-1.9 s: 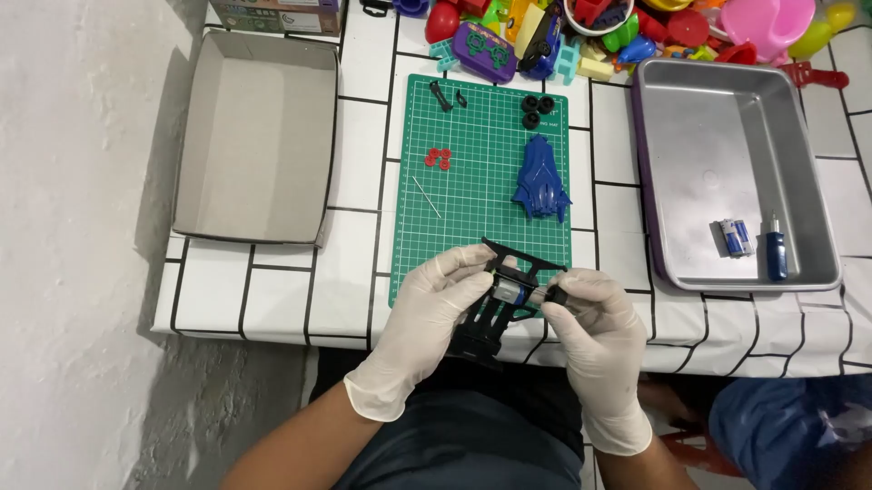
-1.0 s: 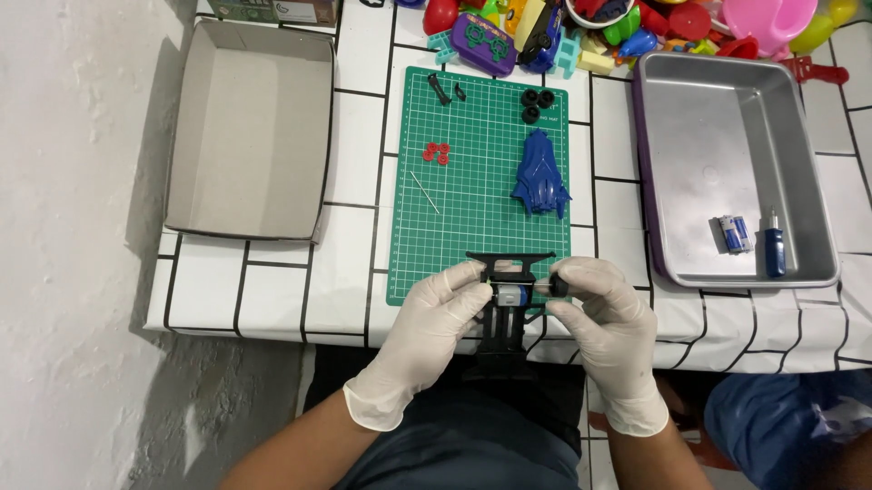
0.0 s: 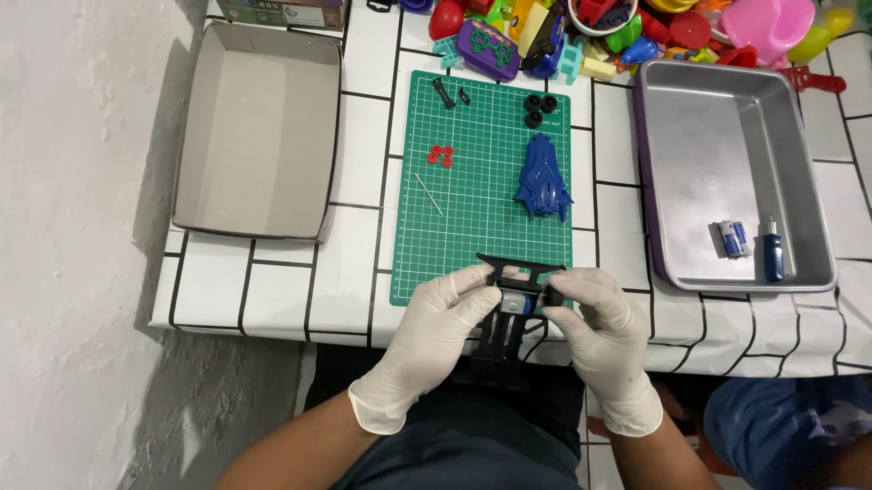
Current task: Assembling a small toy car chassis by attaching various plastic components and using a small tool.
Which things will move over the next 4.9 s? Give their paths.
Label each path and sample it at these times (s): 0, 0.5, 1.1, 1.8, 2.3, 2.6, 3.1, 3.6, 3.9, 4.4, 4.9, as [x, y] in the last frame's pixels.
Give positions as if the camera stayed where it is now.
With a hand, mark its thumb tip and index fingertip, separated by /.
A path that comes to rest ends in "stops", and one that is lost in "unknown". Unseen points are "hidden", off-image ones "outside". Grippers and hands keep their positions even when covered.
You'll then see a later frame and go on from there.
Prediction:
black toy car chassis: [507, 320] [505, 322] [495, 313] [506, 215] [479, 80] [444, 70] [469, 110] [468, 109] [470, 104] [473, 111] [477, 108]
black wheel with axle: [552, 295] [554, 299] [540, 299] [541, 247] [489, 174] [457, 129] hidden hidden hidden hidden hidden
black toy wheel: [549, 103] [549, 103] [549, 103] [549, 103] [549, 103] [549, 103] [551, 102] [564, 95] [533, 123] [517, 140] [516, 143]
left hand: [510, 289]/[512, 260] [502, 298]/[524, 270] [507, 290]/[517, 260] [477, 123]/[439, 56] [479, 60]/[532, 62] [443, 48]/[485, 54] [437, 82]/[511, 95] [434, 82]/[506, 104] [456, 77]/[504, 101] [452, 85]/[496, 104] [462, 83]/[508, 102]
right hand: [545, 308]/[555, 278] [547, 314]/[559, 285] [533, 309]/[543, 282] [559, 222]/[560, 225] [513, 134]/[521, 126] [528, 129]/[518, 108] [562, 112]/[556, 86] [560, 103]/[562, 71] [533, 134]/[528, 91] [526, 142]/[514, 126] [522, 144]/[511, 129]

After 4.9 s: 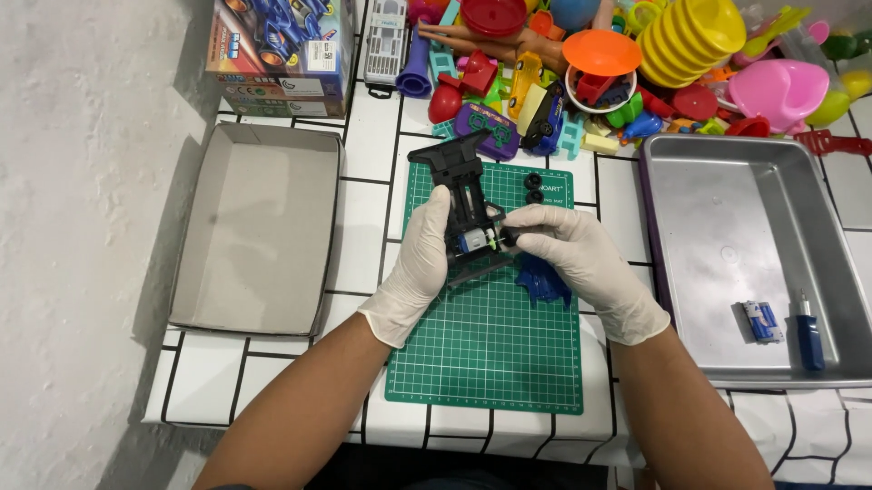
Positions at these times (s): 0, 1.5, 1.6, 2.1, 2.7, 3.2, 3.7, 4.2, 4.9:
left hand: [448, 187]/[498, 200] [461, 191]/[503, 206] [459, 192]/[501, 208] [471, 194]/[507, 205] [490, 197]/[511, 209] [486, 186]/[498, 215] [487, 191]/[498, 218] [483, 188]/[500, 216] [476, 191]/[501, 201]

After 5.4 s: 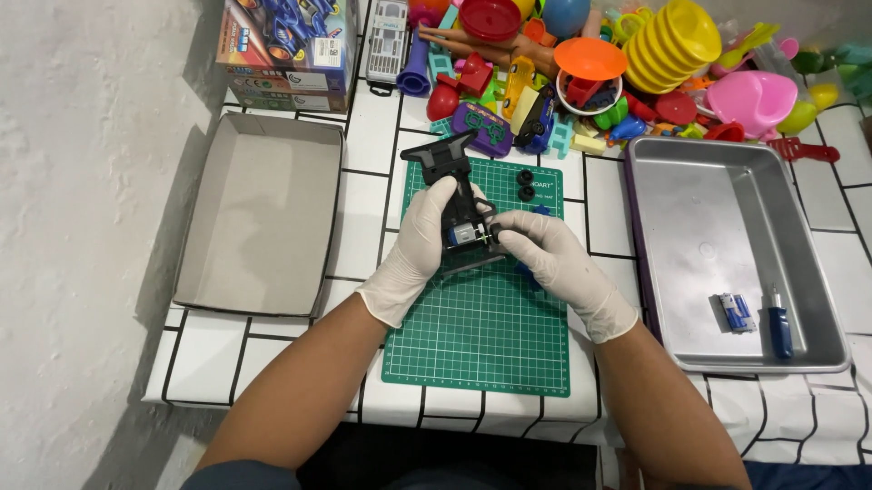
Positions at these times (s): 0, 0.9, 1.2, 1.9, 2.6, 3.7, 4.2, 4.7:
black toy car chassis: [459, 206] [458, 204] [458, 206] [463, 205] [464, 205] [436, 187] [376, 166] [389, 170]
black toy wheel: [495, 233] [493, 236] [493, 237] [495, 236] [501, 234] [482, 209] [428, 162] [441, 173]
left hand: [460, 178]/[485, 194] [468, 180]/[494, 202] [467, 182]/[489, 204] [475, 179]/[494, 198] [482, 183]/[497, 194] [440, 164]/[468, 165] [369, 132]/[397, 129] [378, 146]/[411, 134]
right hand: [498, 230]/[481, 225] [495, 233]/[475, 238] [496, 231]/[477, 240] [496, 232]/[477, 239] [526, 210]/[500, 224] [533, 207]/[509, 217] [427, 276]/[435, 268] [442, 277]/[452, 274]

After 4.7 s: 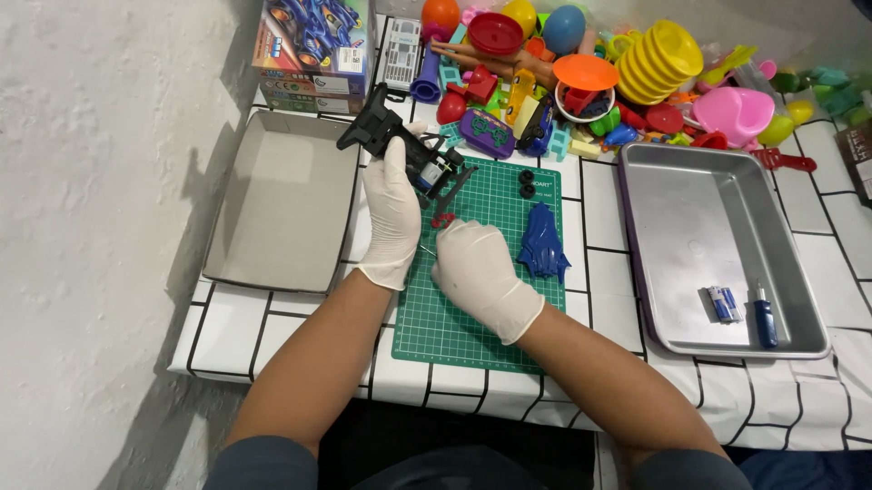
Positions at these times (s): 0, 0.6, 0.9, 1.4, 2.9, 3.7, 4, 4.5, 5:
black toy car chassis: [409, 152] [485, 233] [487, 235] [492, 246] stops
black toy wheel: [454, 158] [501, 268] [502, 270] [507, 275] stops
black toy wheel: [527, 192] [527, 192] [527, 192] [527, 192] [488, 179] [498, 188] stops
thin metal axle rod: [428, 250] [552, 171] [569, 163] [574, 164] [536, 171] [518, 171] stops
left hand: [398, 134]/[428, 124] [497, 222]/[487, 233] [494, 226]/[475, 215] [487, 238]/[471, 216] [494, 189]/[493, 165] [504, 197]/[502, 172] stops
right hand: [450, 262]/[459, 259] [546, 191]/[547, 161] [562, 185]/[555, 169] [563, 186]/[559, 174] [538, 194]/[527, 187] [521, 201]/[515, 197] stops

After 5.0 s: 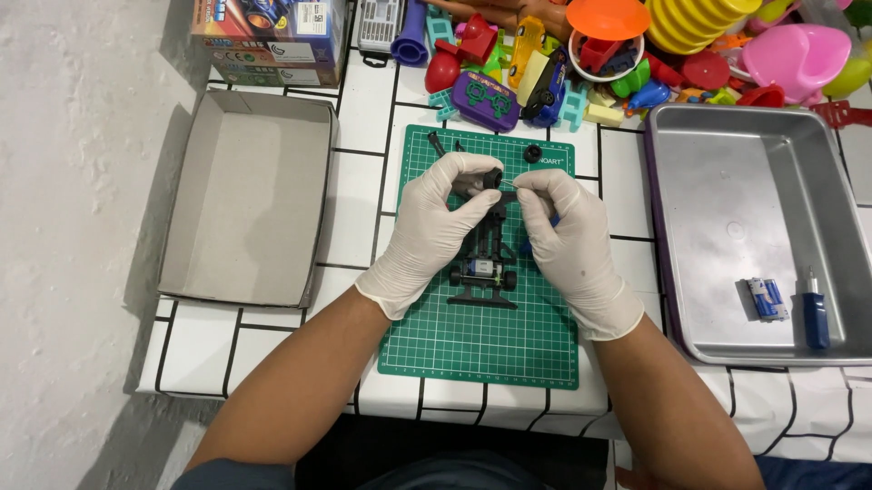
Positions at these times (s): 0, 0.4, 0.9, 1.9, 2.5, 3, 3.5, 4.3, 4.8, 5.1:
black toy car chassis: [484, 252] [484, 252] [484, 252] [484, 252] [482, 251] [484, 230] [478, 199] [480, 197] [492, 201] [497, 205]
black toy wheel: [510, 279] [510, 279] [510, 279] [510, 279] [507, 281] [502, 267] [498, 244] [495, 244] [509, 243] [511, 248]
black toy wheel: [492, 180] [493, 183] [501, 195] [505, 192] [576, 165] [586, 163] [594, 170] [565, 168] [550, 170] [543, 173]
thin metal axle rod: [508, 184] [511, 190] [515, 199] hidden [571, 142] [570, 142] [567, 170] [539, 165] [532, 166] hidden
left hand: [500, 193]/[495, 163] [504, 196]/[501, 168] [511, 208]/[509, 181] [511, 199]/[517, 171] [481, 226]/[459, 234] [468, 214]/[454, 221] [466, 179]/[460, 178] [465, 178]/[464, 174] [486, 180]/[480, 164] [493, 186]/[488, 169]
right hand: [525, 191]/[515, 186] [524, 192]/[514, 188] [525, 198]/[518, 201] [506, 201]/[517, 169] [576, 161]/[578, 148] [569, 165]/[586, 144] [598, 165]/[589, 156] [559, 170]/[559, 149] [548, 172]/[549, 154] [545, 174]/[541, 157]

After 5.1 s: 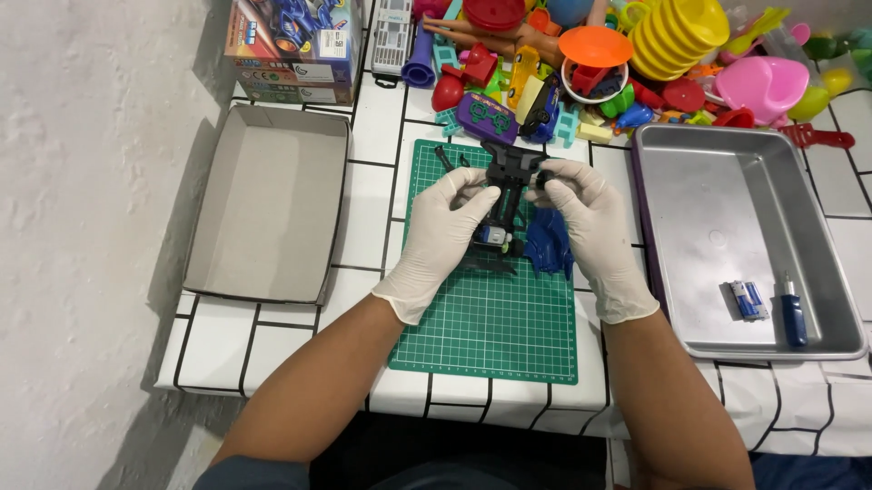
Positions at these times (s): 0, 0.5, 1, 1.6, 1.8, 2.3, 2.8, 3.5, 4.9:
black toy car chassis: [504, 207] [506, 208] [506, 207] [506, 207] [514, 209] [611, 177] [583, 188] [533, 207] [528, 206]
black wheel with axle: hidden hidden hidden hidden hidden [566, 206] [540, 224] [503, 246] [499, 246]
black toy wheel: [516, 248] [518, 247] [516, 247] [518, 248] [524, 248] [605, 217] [585, 223] [550, 254] hidden
black toy wheel: [544, 180] [543, 180] [543, 180] [542, 180] [545, 180] [652, 152] [624, 154] [571, 171] [563, 173]
black toy wheel: [532, 166] [532, 166] [532, 166] [532, 166] [532, 166] [532, 166] [525, 164] [494, 171] [497, 177]
left hand: [500, 190]/[494, 176] [506, 192]/[498, 177] [507, 193]/[500, 175] [508, 194]/[496, 176] [518, 195]/[506, 176] [526, 180]/[533, 154] [531, 176]/[528, 148] [493, 176]/[495, 164] [495, 187]/[487, 180]
right hand: [546, 182]/[542, 166] [546, 181]/[541, 166] [548, 182]/[542, 168] [536, 190]/[544, 172] [521, 192]/[545, 170] [624, 150]/[646, 148] [597, 160]/[620, 150] [547, 183]/[574, 172] [538, 185]/[562, 177]

